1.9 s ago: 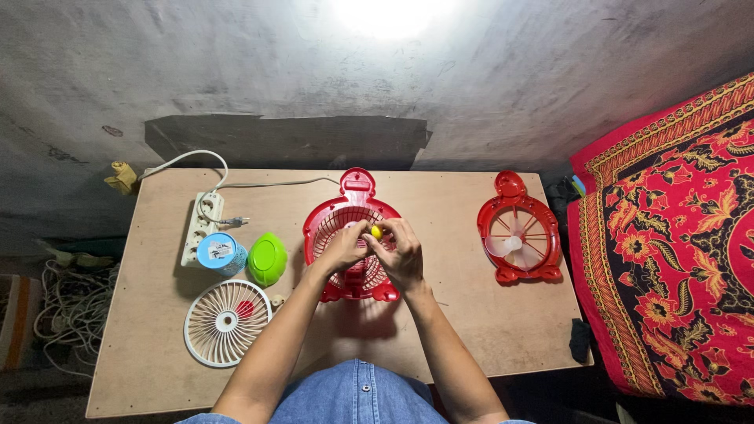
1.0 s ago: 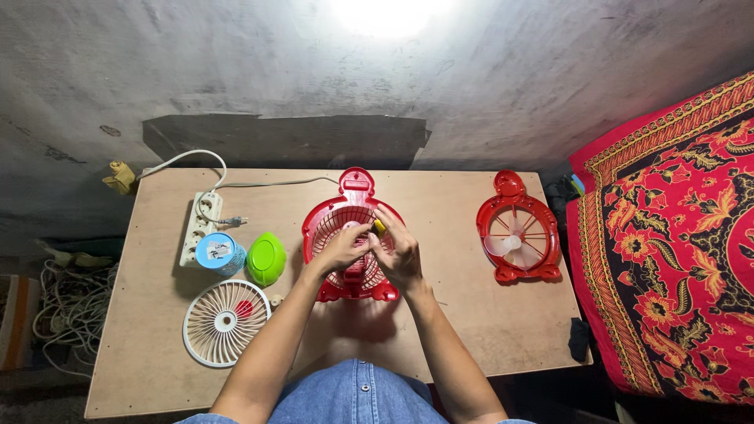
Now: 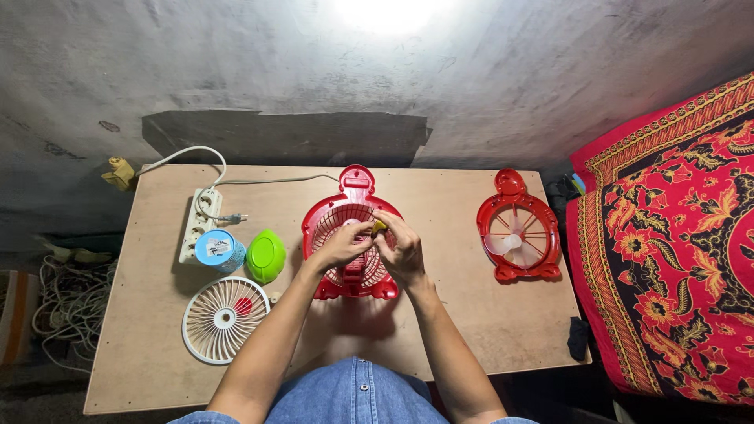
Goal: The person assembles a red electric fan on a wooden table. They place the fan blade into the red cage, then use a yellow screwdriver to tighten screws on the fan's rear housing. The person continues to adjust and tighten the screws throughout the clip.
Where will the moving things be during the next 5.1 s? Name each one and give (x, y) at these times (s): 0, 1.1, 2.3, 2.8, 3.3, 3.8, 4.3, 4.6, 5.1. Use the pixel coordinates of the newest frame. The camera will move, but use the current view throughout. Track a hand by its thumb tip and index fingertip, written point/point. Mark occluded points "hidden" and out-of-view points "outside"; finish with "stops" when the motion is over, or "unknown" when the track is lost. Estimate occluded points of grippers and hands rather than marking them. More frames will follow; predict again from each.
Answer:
right hand: (380, 232)/(376, 213) (374, 240)/(369, 214) (362, 240)/(377, 214) (369, 237)/(380, 214) (369, 238)/(376, 208) (376, 234)/(379, 210) (376, 235)/(374, 207) (373, 228)/(384, 217) (373, 229)/(381, 216)

